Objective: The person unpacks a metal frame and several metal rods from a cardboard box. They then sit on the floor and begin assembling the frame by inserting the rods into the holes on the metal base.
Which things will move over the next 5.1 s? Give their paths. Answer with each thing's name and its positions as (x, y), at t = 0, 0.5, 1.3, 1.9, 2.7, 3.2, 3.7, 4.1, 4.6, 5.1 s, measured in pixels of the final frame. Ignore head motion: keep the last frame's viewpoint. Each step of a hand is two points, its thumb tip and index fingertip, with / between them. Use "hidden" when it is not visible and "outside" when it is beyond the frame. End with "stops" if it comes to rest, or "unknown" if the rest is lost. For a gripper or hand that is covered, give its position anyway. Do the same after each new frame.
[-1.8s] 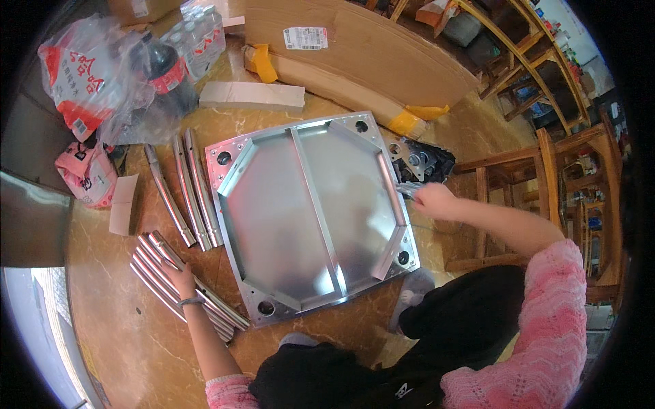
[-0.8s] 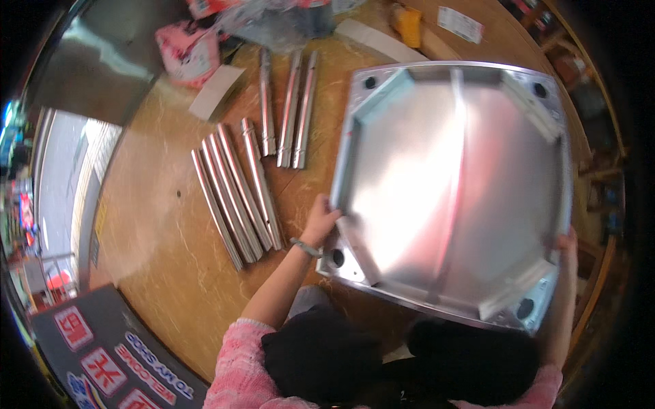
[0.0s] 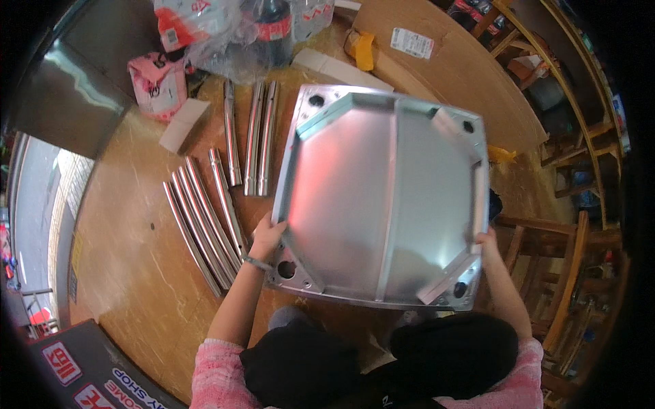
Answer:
square metal base: (384, 196) (352, 208) (346, 215) (357, 205) stops
large flat cardboard box: (440, 72) (440, 72) (425, 102) (429, 89) (438, 83) stops
left hand: (286, 224)/(285, 217) (261, 240)/(262, 229) (261, 228)/(248, 229) (315, 198)/(309, 173) (335, 191)/(328, 169) (252, 211)/(250, 207) (226, 264)/(225, 256) (218, 283)/(218, 276) (213, 285)/(212, 277) (246, 267)/(238, 249)
right hand: (477, 237)/(475, 225) (452, 223)/(450, 221) (455, 209)/(456, 208) (484, 182)/(487, 175) (535, 159)/(536, 150) (465, 287)/(465, 285) (463, 209)/(477, 205) (476, 196)/(477, 197) (470, 190)/(476, 189) (378, 245)/(378, 243)

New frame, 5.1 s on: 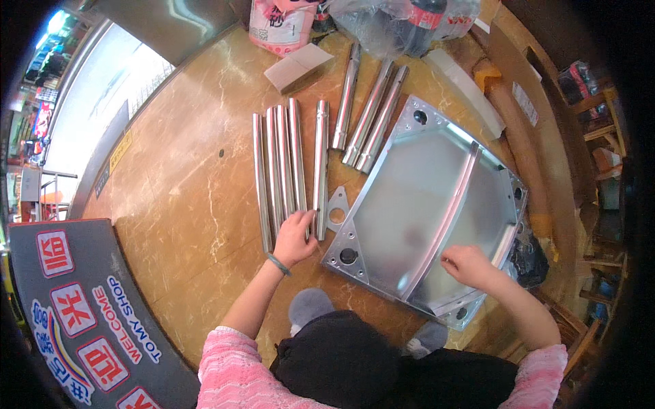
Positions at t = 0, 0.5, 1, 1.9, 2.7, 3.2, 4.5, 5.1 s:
steel tube with hole and collar: (321, 169) (320, 164) (317, 165) (415, 213) (387, 217) (425, 218) (297, 248) (312, 263)
left hand: (312, 233)/(312, 212) (328, 180)/(309, 153) (324, 178)/(305, 153) (348, 271)/(352, 237) (350, 243)/(338, 208) (335, 273)/(326, 255) (353, 250)/(343, 232) (352, 259)/(355, 244)
right hand: (447, 265)/(446, 262) (439, 268)/(439, 263) (435, 262)/(433, 255) (438, 211)/(436, 183) (463, 186)/(459, 196) (489, 182)/(481, 177) (392, 264)/(400, 205) (469, 275)/(469, 250)

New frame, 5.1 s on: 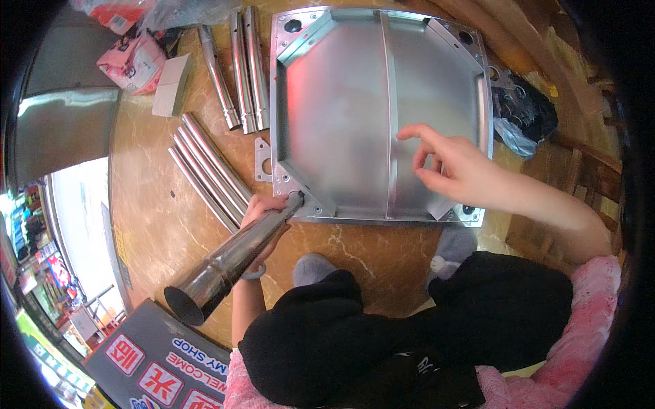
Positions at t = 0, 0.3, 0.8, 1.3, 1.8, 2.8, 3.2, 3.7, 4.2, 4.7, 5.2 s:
steel tube with hole and collar: (237, 256) (222, 229) (218, 235) (233, 198) (217, 200) (274, 160) (215, 245) (221, 268) (228, 258) (232, 231) (247, 248)
left hand: (293, 222)/(284, 207) (285, 217)/(279, 199) (285, 217)/(271, 201) (301, 224)/(279, 186) (296, 226)/(285, 191) (245, 232)/(271, 198) (151, 290)/(146, 273) (171, 304)/(165, 300) (176, 285)/(167, 280) (211, 232)/(180, 222) (227, 284)/(201, 275)
right hand: (425, 175)/(405, 143) (426, 184)/(412, 166) (397, 199)/(381, 186) (149, 202)/(141, 176) (129, 214)/(132, 162) (278, 29)/(276, 33) (309, 175)/(305, 176) (329, 188)/(323, 184) (329, 180)/(324, 181) (320, 170)/(316, 171) (301, 147)/(296, 147)

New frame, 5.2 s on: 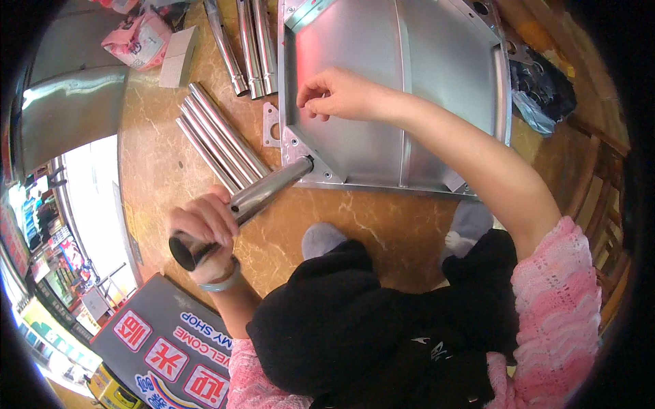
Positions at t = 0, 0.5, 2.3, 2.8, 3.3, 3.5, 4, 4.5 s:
steel tube with hole and collar: (246, 204) (243, 207) (261, 222) (261, 204) (237, 175) (250, 160) (237, 145) (253, 148)
left hand: (222, 243)/(195, 234) (175, 261)/(148, 250) (158, 269)/(171, 290) (158, 317)/(177, 334) (159, 228)/(165, 225) (169, 215)/(182, 204) (166, 201)/(174, 180) (191, 178)/(183, 166)
right hand: (310, 105)/(305, 106) (311, 115)/(307, 117) (328, 168)/(317, 155) (315, 149)/(306, 160) (304, 148)/(284, 119) (299, 140)/(280, 102) (321, 77)/(342, 106) (378, 93)/(381, 115)

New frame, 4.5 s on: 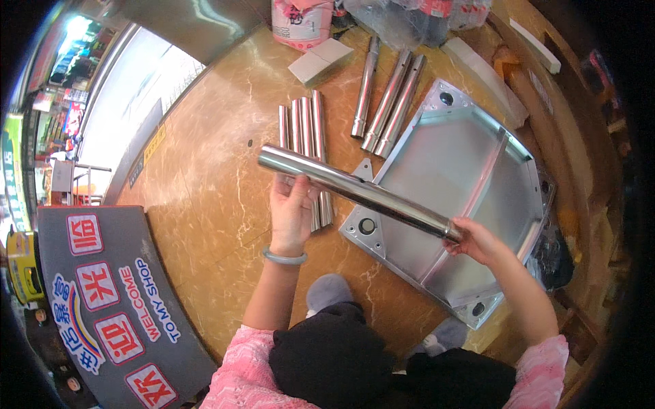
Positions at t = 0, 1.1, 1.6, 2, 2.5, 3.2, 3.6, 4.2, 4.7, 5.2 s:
steel tube with hole and collar: (360, 191) (451, 152) (453, 147) (455, 153) (456, 162) (420, 167) (419, 172) (433, 175) (426, 168) (427, 172)
plain steel tube: (283, 138) (279, 152) (255, 184) (271, 235) (287, 238) (232, 145) (280, 158) (286, 158) (284, 164) (284, 166)
left hand: (303, 175)/(300, 159) (289, 199)/(283, 193) (300, 237)/(295, 220) (337, 237)/(322, 223) (359, 238)/(355, 224) (270, 189)/(262, 180) (286, 189)/(275, 182) (290, 187)/(279, 177) (283, 180)/(280, 172) (281, 183)/(275, 174)
right hand: (457, 213)/(446, 228) (461, 234)/(460, 224) (462, 233)/(460, 219) (466, 239)/(468, 228) (465, 239)/(464, 230) (438, 248)/(439, 223) (434, 250)/(435, 219) (431, 252)/(433, 235) (432, 253)/(423, 224) (431, 251)/(421, 222)

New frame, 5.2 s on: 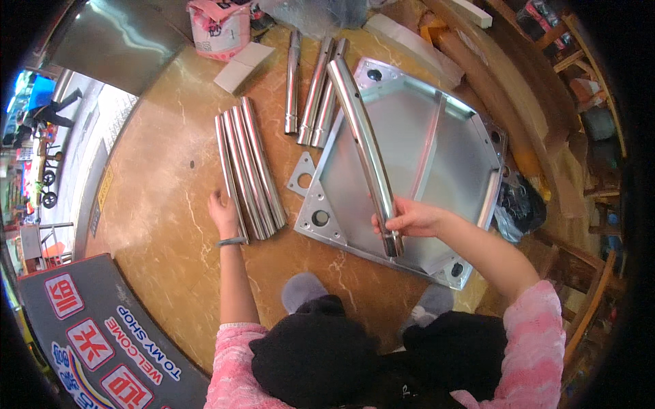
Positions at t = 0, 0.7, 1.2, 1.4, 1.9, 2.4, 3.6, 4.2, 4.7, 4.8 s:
steel tube with hole and collar: (366, 151) (385, 143) (416, 183) (424, 177) (426, 178) (426, 183) (536, 102) (527, 96) (579, 118) (572, 130)
plain steel tube: (228, 179) (232, 176) (179, 103) (231, 89) (224, 72) (233, 71) (468, 210) (440, 223) (428, 175) (319, 148)
left hand: (230, 197)/(222, 189) (241, 192)/(233, 192) (166, 83)/(174, 96) (205, 55)/(211, 72) (224, 34)/(228, 50) (218, 25)/(227, 39) (344, 34)/(351, 20) (420, 249)/(418, 233) (368, 229)/(366, 202) (305, 218)/(299, 202)
right hand: (388, 227)/(372, 201) (400, 232)/(387, 200) (455, 231)/(454, 205) (457, 237)/(456, 199) (464, 231)/(466, 207) (458, 238)/(459, 210) (492, 164)/(494, 133) (505, 118)/(504, 104) (600, 104)/(590, 94) (593, 113)/(582, 104)

